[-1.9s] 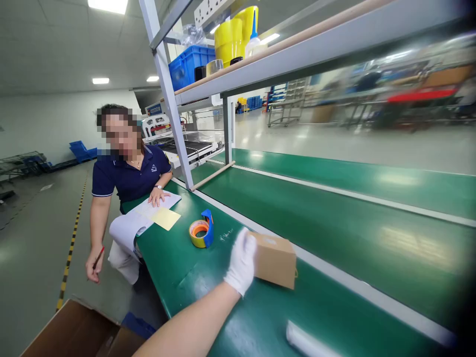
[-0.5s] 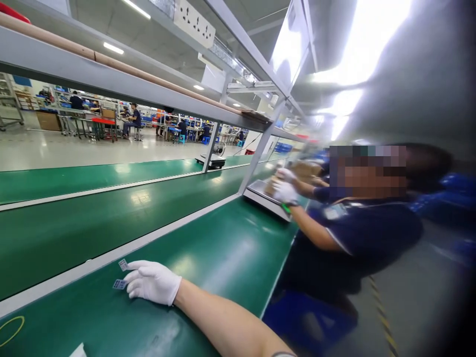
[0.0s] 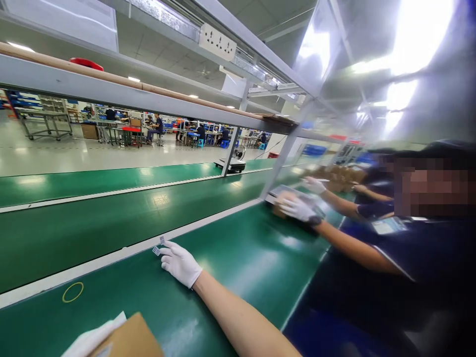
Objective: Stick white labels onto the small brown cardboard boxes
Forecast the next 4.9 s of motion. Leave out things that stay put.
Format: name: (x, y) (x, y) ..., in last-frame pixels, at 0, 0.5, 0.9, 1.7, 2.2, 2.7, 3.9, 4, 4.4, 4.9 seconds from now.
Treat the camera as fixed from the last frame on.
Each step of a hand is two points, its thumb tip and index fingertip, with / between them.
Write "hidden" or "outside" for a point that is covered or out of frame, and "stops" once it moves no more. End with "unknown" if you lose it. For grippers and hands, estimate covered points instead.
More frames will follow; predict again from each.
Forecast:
small brown cardboard box: hidden hidden (108, 339) outside outside outside outside outside (121, 349) outside
small brown cardboard box: (283, 203) (283, 203) (219, 251) outside outside outside outside outside outside outside
small white printed label: (156, 251) hidden hidden hidden outside outside outside outside hidden hidden
small white printed label: (162, 240) hidden hidden (161, 313) (149, 328) (137, 344) (173, 281) (162, 281) (112, 283) (128, 298)
right hand: (171, 247)/(166, 244) (193, 242)/(194, 218) (223, 232)/(228, 220) (172, 340)/(166, 306) outside/(138, 347) outside/(141, 355) (181, 315)/(176, 285) (180, 302)/(177, 282) (128, 312)/(122, 281) (131, 338)/(133, 300)

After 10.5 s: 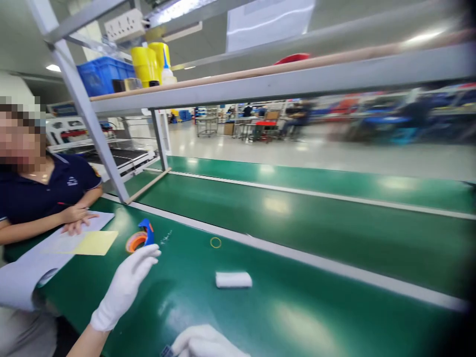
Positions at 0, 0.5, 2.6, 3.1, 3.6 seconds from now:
curled sheet of white labels: (234, 281) (244, 299) (246, 319) (247, 323) (242, 324)
small white printed label: (167, 352) (261, 273) hidden hidden hidden
left hand: (150, 258)/(155, 249) (242, 295)/(244, 300) (244, 312)/(248, 291) (245, 317)/(250, 309) (206, 251)/(207, 248)
right hand: (189, 356)/outside (268, 298)/(261, 284) (257, 304)/(257, 283) (252, 307)/(254, 285) (249, 314)/(247, 288)

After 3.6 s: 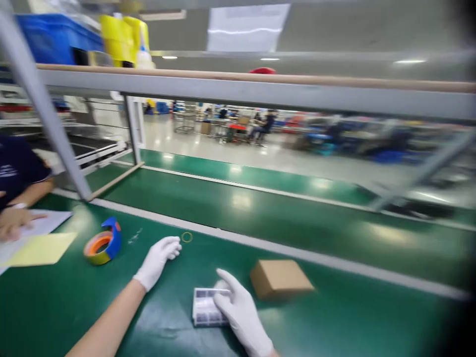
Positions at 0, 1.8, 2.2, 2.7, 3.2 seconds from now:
curled sheet of white labels: (210, 306) (217, 293) (222, 296) (216, 297) (217, 303)
left hand: (181, 244)/(182, 241) (218, 294)/(219, 276) (214, 292)/(217, 279) (217, 292)/(219, 293) (215, 291)/(214, 295)

